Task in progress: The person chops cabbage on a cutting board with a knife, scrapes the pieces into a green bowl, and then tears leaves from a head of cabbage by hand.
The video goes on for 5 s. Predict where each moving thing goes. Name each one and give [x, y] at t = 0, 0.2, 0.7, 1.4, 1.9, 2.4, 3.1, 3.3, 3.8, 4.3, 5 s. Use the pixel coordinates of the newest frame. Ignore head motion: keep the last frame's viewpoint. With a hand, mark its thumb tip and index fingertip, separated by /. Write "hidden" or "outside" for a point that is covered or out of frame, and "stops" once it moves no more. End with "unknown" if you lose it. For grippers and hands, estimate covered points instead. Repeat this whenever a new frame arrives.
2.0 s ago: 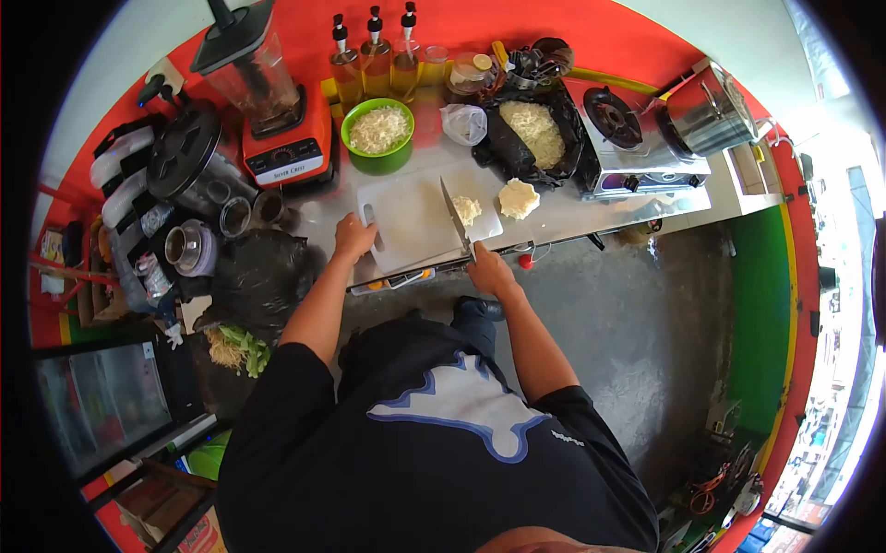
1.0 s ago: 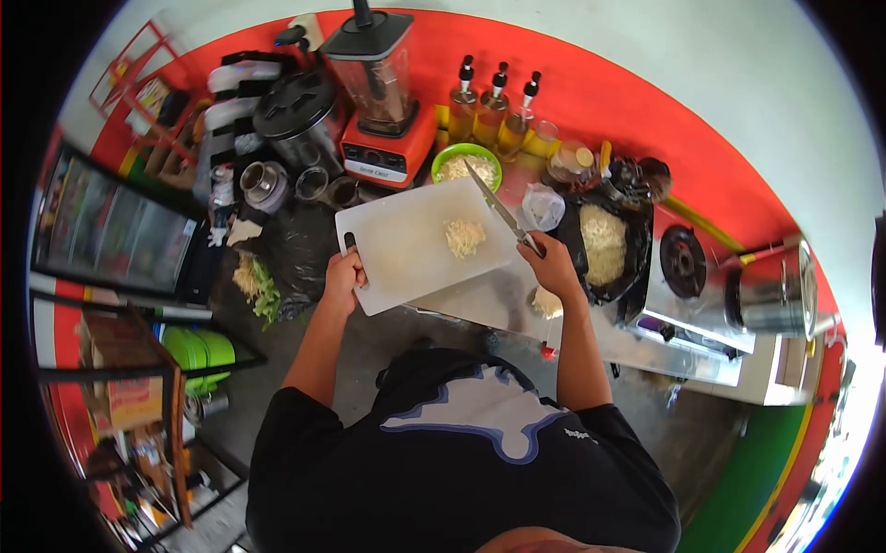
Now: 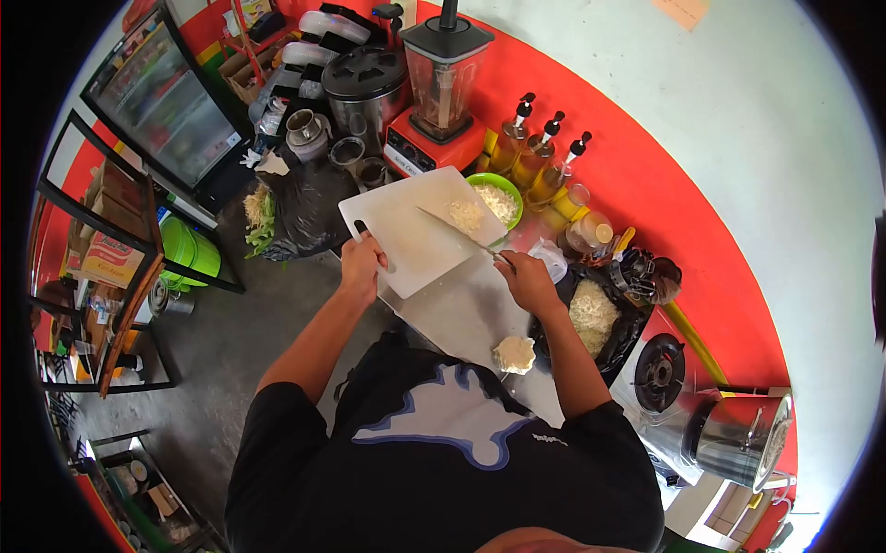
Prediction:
white cutting board: [422, 229] [425, 230] [432, 227] [430, 225] [404, 243] [402, 252] [437, 295] stops
kitchen knife: [464, 235] [476, 228] [504, 219] [502, 231] [515, 231] [502, 244] [482, 315] [488, 311] [477, 336] stops
pile of chopped cabbage: [465, 214] [471, 212] [491, 205] [491, 205] [491, 205] [491, 205] hidden hidden hidden hidden hidden
head of cabbage: [515, 355] [515, 355] [515, 355] [515, 355] [515, 355] [515, 355] [515, 355] [515, 355] [517, 355] [501, 302] [463, 269]
left hand: [380, 242]/[381, 240] [383, 240]/[384, 240] [394, 232]/[394, 233] [389, 228]/[392, 226] [357, 253]/[362, 247] [349, 239]/[363, 233] [406, 263]/[417, 265] [414, 248]/[419, 246] [455, 289]/[464, 288] [482, 305]/[492, 283] [435, 249]/[443, 237]
right hand: [498, 261]/[502, 253] [508, 251]/[510, 247] [519, 226]/[522, 225] [515, 238]/[518, 240] [520, 241]/[522, 251] [500, 261]/[506, 267] [466, 341]/[479, 343] [474, 338]/[488, 341] [527, 364]/[543, 365] [512, 320]/[525, 302] [462, 283]/[490, 253]

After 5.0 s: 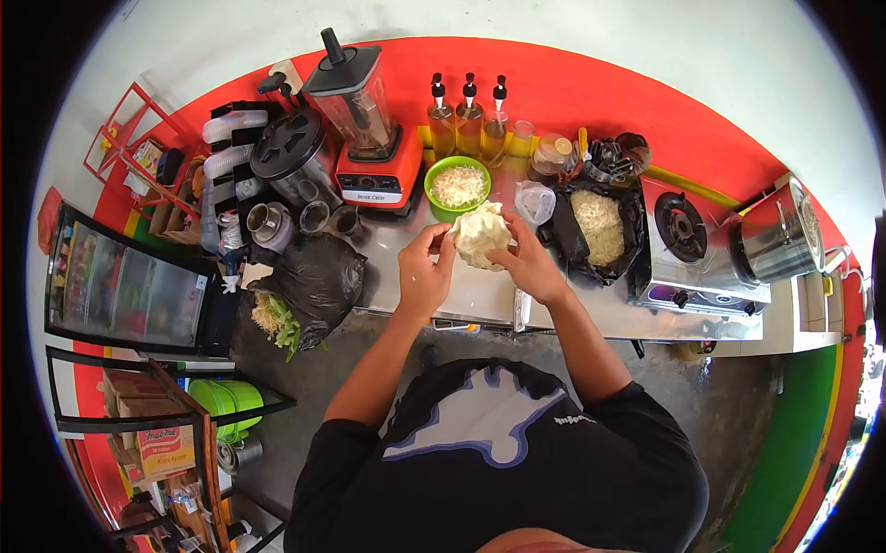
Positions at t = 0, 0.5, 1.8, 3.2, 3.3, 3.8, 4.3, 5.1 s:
head of cabbage: [482, 236] [488, 235] [446, 233] [458, 239] [462, 237] [546, 256] [578, 296] [590, 295]
cabbage leaf piece: hidden hidden hidden [401, 246] [407, 244] [502, 258] [514, 278] [479, 275]
left hand: [451, 234]/[449, 222] [455, 234]/[460, 220] [414, 219]/[420, 207] [423, 236]/[422, 220] [428, 234]/[429, 219] [523, 262]/[519, 244] [520, 288]/[520, 267] [478, 280]/[475, 268]
right hand: [489, 247]/[493, 211] [479, 242]/[494, 208] [444, 234]/[450, 201] [462, 230]/[458, 207] [468, 225]/[463, 207] [555, 246]/[556, 241] [581, 291]/[594, 288] [528, 291]/[541, 282]

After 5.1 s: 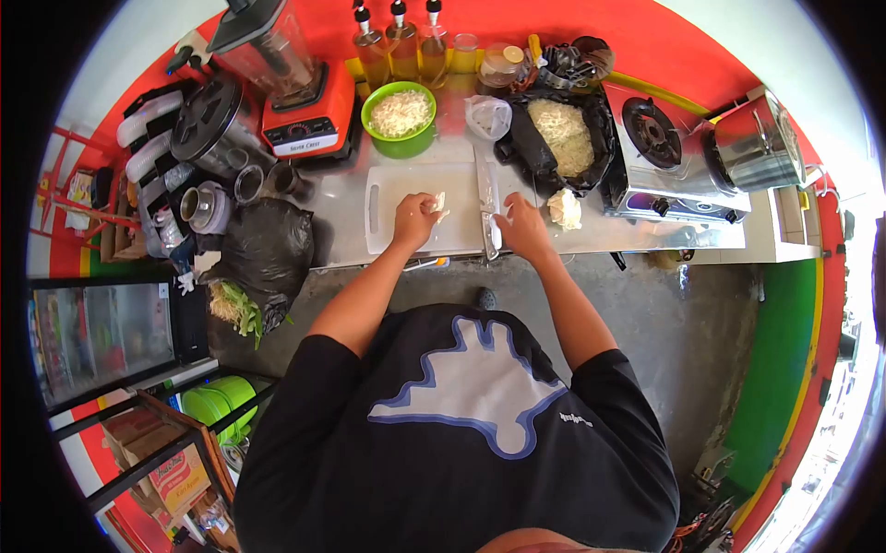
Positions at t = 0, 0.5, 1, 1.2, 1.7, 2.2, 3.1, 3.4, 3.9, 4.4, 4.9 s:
kitchen knife: [489, 205] [483, 196] [456, 205] [452, 203] [450, 210] [449, 216] [451, 198] [466, 199] [459, 204] [462, 216] [459, 217]
cabbage leaf piece: [438, 205] [443, 208] [446, 210] [443, 206] [442, 203] [444, 206] [403, 193] [445, 199] [448, 209] stops
left hand: [438, 211]/[432, 197] [441, 214]/[443, 203] [441, 212]/[442, 204] [441, 206]/[439, 204] [438, 206]/[438, 206] [439, 206]/[439, 207] [410, 202]/[411, 198] [446, 206]/[449, 197] [449, 215]/[452, 209] stops
right hand: [496, 213]/[509, 201] [489, 230]/[501, 225] [471, 231]/[484, 229] [469, 233]/[481, 229] [466, 244]/[479, 241] [463, 251]/[476, 248] [460, 228]/[472, 224] [481, 232]/[491, 229] [475, 236]/[488, 232] [485, 250]/[490, 241] [477, 247]/[482, 239]

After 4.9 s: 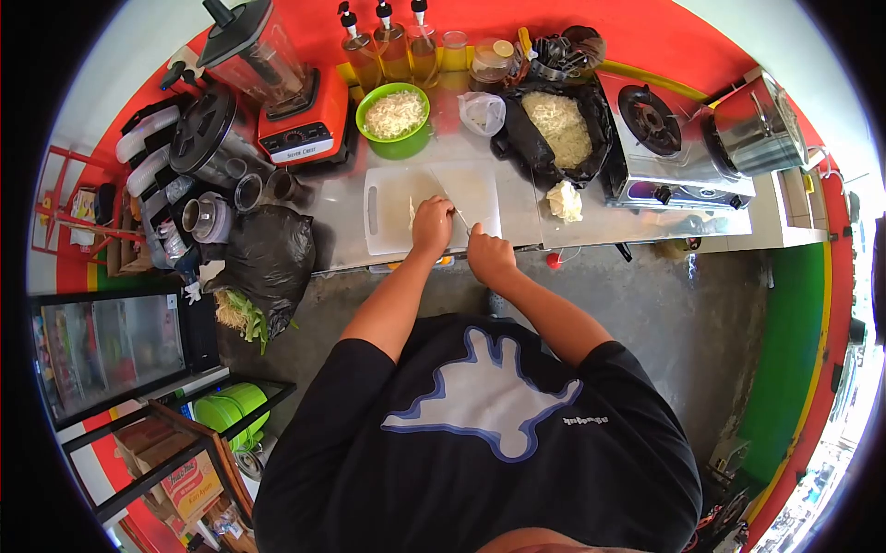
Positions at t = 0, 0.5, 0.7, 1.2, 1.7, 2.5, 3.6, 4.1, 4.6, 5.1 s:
kitchen knife: [458, 214] [451, 206] [449, 202] [447, 203] [447, 206] [444, 208] [439, 208] [437, 205] stops
left hand: [449, 208]/[452, 207] [446, 206]/[447, 205] [446, 205]/[447, 206] [443, 208]/[444, 208] [443, 209]/[442, 206] [439, 209]/[442, 206] [436, 212]/[437, 211] [433, 213]/[433, 213] stops
right hand: [477, 244]/[482, 235] [467, 239]/[478, 229] [470, 240]/[477, 228] [473, 252]/[476, 231] [465, 254]/[470, 234] [459, 250]/[467, 231] [455, 251]/[464, 230] [450, 247]/[459, 228] [449, 253]/[458, 234] [446, 246]/[456, 226]

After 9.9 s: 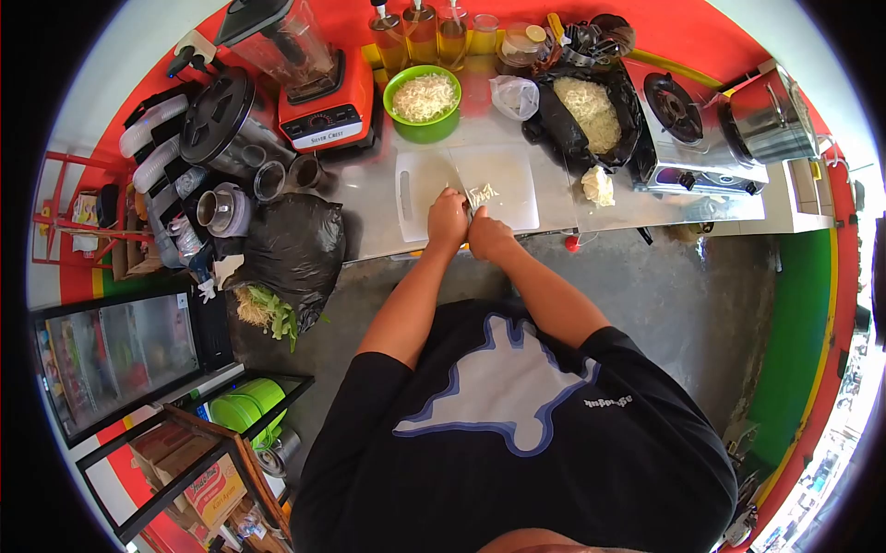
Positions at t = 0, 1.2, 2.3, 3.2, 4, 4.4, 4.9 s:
kitchen knife: [465, 192] [465, 191] [462, 194] [489, 186] [502, 187] [471, 187] [465, 186]
left hand: [463, 202]/[464, 203] [460, 201]/[462, 203] [461, 201]/[460, 204] [475, 196]/[475, 199] [448, 201]/[451, 190] [460, 199]/[462, 197] [460, 199]/[463, 198]
right hand: [477, 238]/[486, 218] [483, 241]/[489, 214] [478, 246]/[485, 222] [506, 227]/[513, 218] [522, 227]/[523, 220] [492, 218]/[498, 211] [492, 227]/[497, 217]

